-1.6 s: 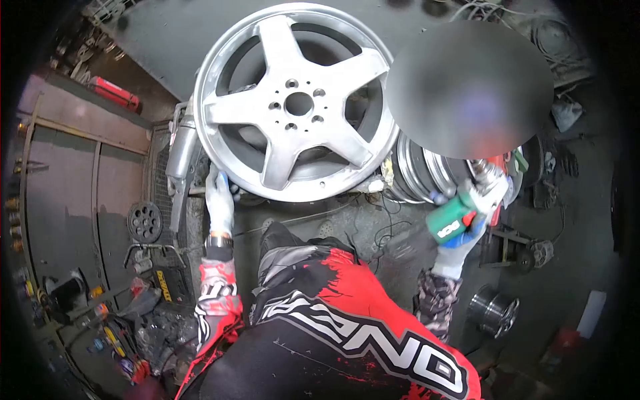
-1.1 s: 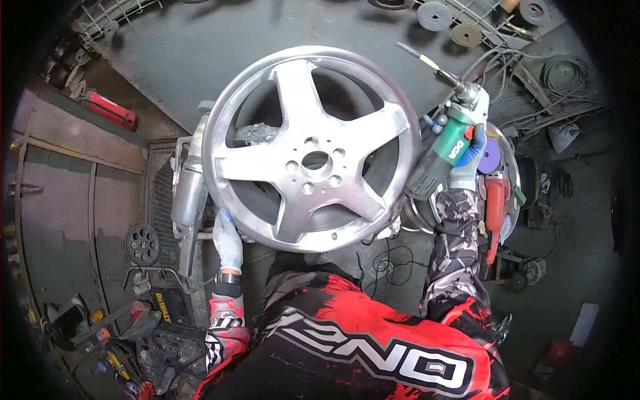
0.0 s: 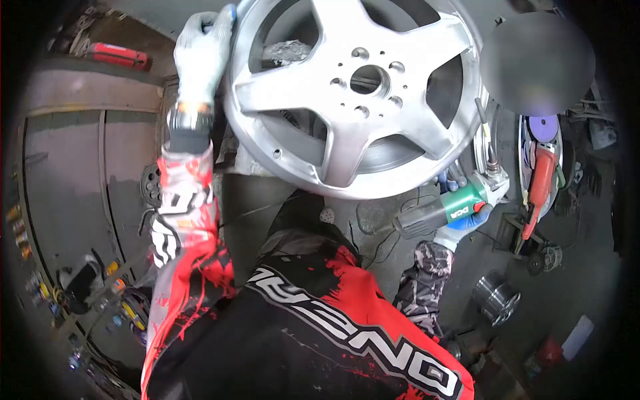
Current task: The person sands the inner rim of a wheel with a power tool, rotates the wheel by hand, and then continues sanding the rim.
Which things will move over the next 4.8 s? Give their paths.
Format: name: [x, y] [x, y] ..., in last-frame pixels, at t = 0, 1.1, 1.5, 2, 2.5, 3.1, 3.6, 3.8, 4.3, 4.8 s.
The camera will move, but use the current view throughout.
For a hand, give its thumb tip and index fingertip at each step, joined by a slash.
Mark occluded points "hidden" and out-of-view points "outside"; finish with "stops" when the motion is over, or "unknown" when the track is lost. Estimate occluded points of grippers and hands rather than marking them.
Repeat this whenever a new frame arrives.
silver five-spoke alloy wheel: [366, 80] [424, 95] stops
green angle grinder with sanding bit: [462, 202] [418, 239] [416, 232] [416, 231] [410, 230] [400, 232] [398, 230] [410, 237] stops
left hand: [232, 10]/[217, 21] [429, 234]/[422, 224] [421, 231]/[416, 218] [422, 232]/[414, 220] [411, 233]/[408, 220] [399, 233]/[399, 226] [408, 228]/[399, 220] [413, 229]/[405, 227] [413, 231]/[408, 228] [413, 225]/[408, 224]
right hand: [492, 211]/[474, 174] [417, 245]/[423, 229] [413, 240]/[415, 227] [411, 243]/[413, 230] [407, 239]/[399, 226] [398, 238]/[389, 229] [394, 237]/[392, 227] [404, 238]/[403, 230] [401, 241]/[406, 233] [398, 238]/[407, 230]

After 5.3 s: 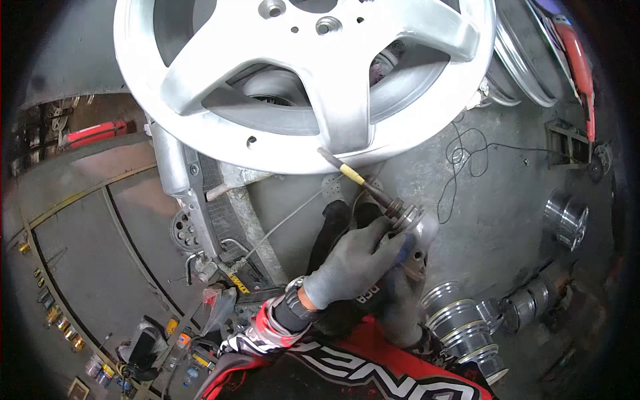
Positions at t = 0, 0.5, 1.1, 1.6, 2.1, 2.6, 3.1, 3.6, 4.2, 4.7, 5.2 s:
green angle grinder with sanding bit: [406, 245] [392, 250] [401, 250] [418, 249] [437, 231] [465, 214] [474, 211] [467, 217] [457, 222] [448, 234] [449, 235]
left hand: [404, 250]/[397, 230] [403, 248]/[384, 241] [396, 237]/[386, 235] [412, 244]/[411, 233] [422, 240]/[424, 222] [464, 216]/[453, 208] [471, 223]/[462, 208] [460, 223]/[458, 211] [448, 237]/[453, 218] [434, 243]/[433, 231] [435, 247]/[435, 235]
right hand: [386, 264]/[404, 233] [383, 264]/[377, 240] [387, 261]/[384, 238] [394, 265]/[416, 235] [414, 257]/[438, 216] [459, 238]/[451, 212] [469, 235]/[458, 205] [456, 240]/[452, 206] [450, 251]/[447, 213] [424, 272]/[438, 226] [428, 271]/[438, 231]

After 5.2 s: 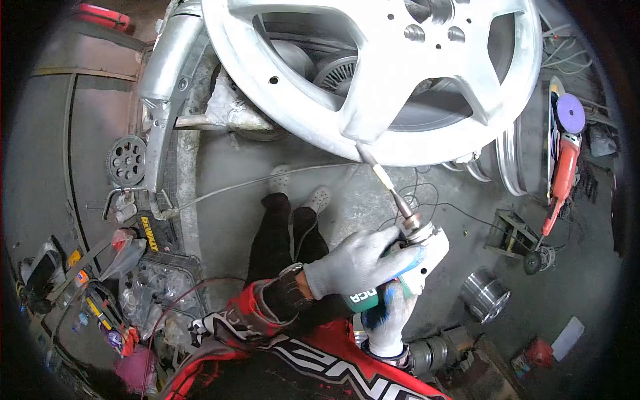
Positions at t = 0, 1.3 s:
left hand: [404, 262]/[404, 252] [416, 254]/[410, 248]

